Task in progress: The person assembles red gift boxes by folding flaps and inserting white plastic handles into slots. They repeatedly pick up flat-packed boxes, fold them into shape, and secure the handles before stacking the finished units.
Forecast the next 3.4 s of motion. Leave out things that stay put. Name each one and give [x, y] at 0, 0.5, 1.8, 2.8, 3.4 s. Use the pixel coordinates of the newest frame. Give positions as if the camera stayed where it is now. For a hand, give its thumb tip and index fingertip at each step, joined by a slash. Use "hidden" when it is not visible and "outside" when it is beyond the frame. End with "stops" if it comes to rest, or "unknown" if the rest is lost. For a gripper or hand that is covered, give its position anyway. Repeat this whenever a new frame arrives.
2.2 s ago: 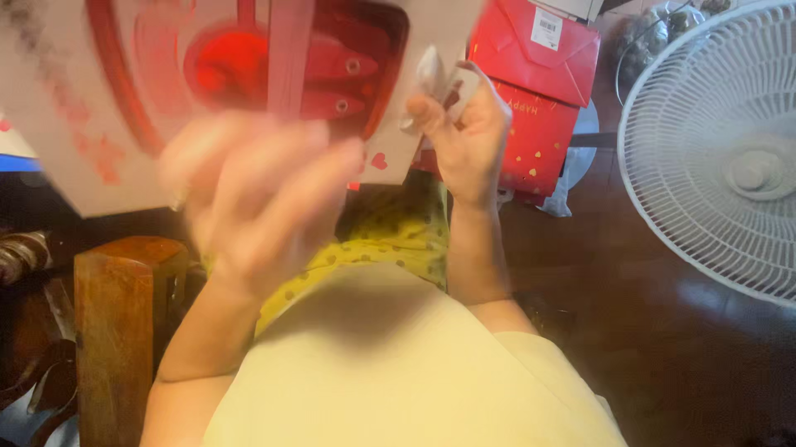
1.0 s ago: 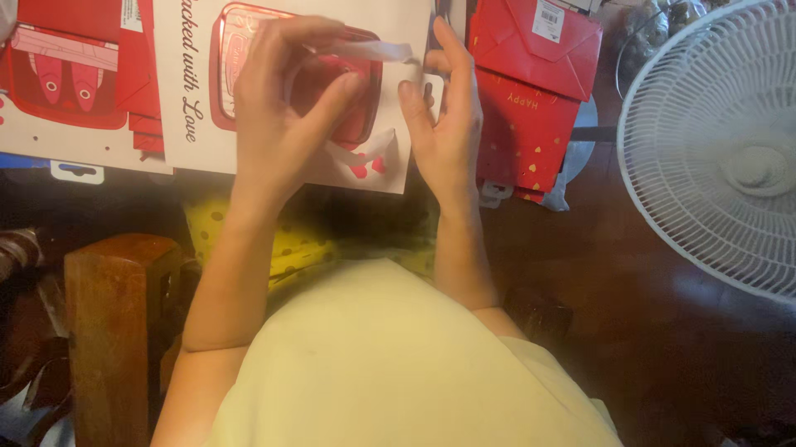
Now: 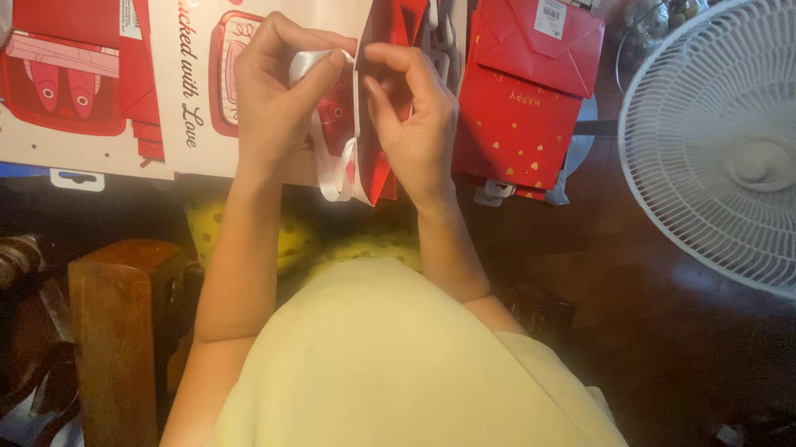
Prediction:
white "Packed with Love" gift bag: [255, 77] [249, 80] [263, 82] [277, 80] [274, 82]
white ribbon handle: [323, 147] [322, 151] [331, 197] [368, 93] [360, 113]
left hand: [339, 59]/[321, 55] [340, 60]/[322, 58] [369, 87]/[366, 60] [394, 169]/[374, 128] [359, 137]/[353, 130]
right hand: [369, 81]/[375, 51] [368, 77]/[362, 63] [395, 70]/[399, 40] [405, 105]/[415, 79] [395, 127]/[393, 111]

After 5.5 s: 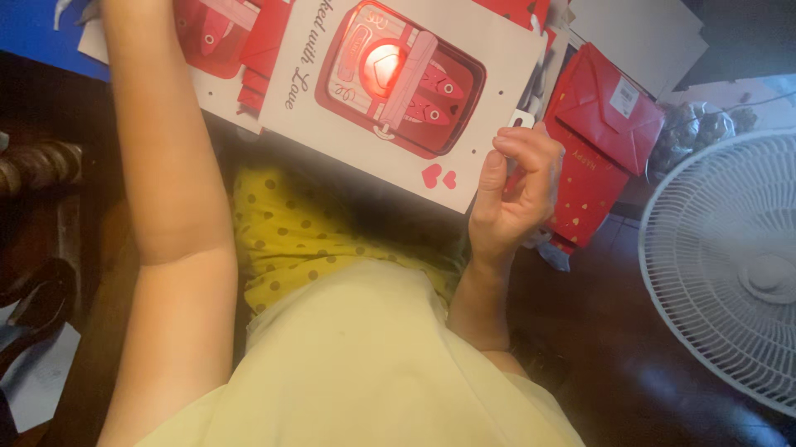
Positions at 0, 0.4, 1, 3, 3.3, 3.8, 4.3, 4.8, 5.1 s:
white "Packed with Love" gift bag: [400, 84] [394, 85] [445, 75] [527, 62] [527, 62] [535, 77] [516, 98] [487, 105] [469, 102]
right hand: [495, 148]/[499, 144] [514, 142]/[537, 124] [534, 134]/[534, 121] [727, 162]/[736, 137] [675, 47]/[711, 12] [634, 46]/outside [614, 60]/[645, 27] [579, 91]/[582, 73] [548, 101]/[578, 77]

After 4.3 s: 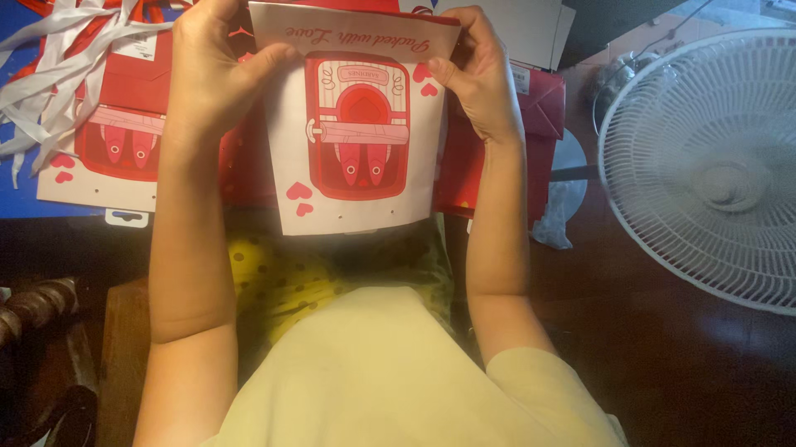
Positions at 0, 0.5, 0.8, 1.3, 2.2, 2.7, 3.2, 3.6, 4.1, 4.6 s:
white "Packed with Love" gift bag: [357, 122] [346, 134] [335, 136] [458, 139] [500, 138] [493, 136] stops
red "Happy Valentine's Day" gift bag: [249, 149] [249, 149] [249, 149] [249, 149] [249, 149] [249, 128] [261, 130] [252, 118] [249, 131] [236, 138]
white ribbon handle: hidden hidden hidden hidden [353, 100] [353, 100] [362, 107] [331, 127] [270, 117] [263, 124]
left hand: [293, 53]/[280, 10] [290, 109]/[292, 93] [285, 123]/[280, 94] [399, 138]/[420, 117] [467, 170]/[480, 138] [340, 122]/[328, 118] [360, 138]/[350, 134] [318, 139]/[309, 136] [335, 154]/[334, 132] [319, 157]/[314, 151]
right hand: [428, 62]/[439, 28] [422, 95]/[417, 80] [406, 111]/[421, 83] [523, 125]/[546, 97] [516, 132]/[539, 111] [376, 136]/[372, 122] [364, 153]/[369, 128] [358, 154]/[364, 136] [372, 156]/[369, 133] [341, 169]/[340, 146]

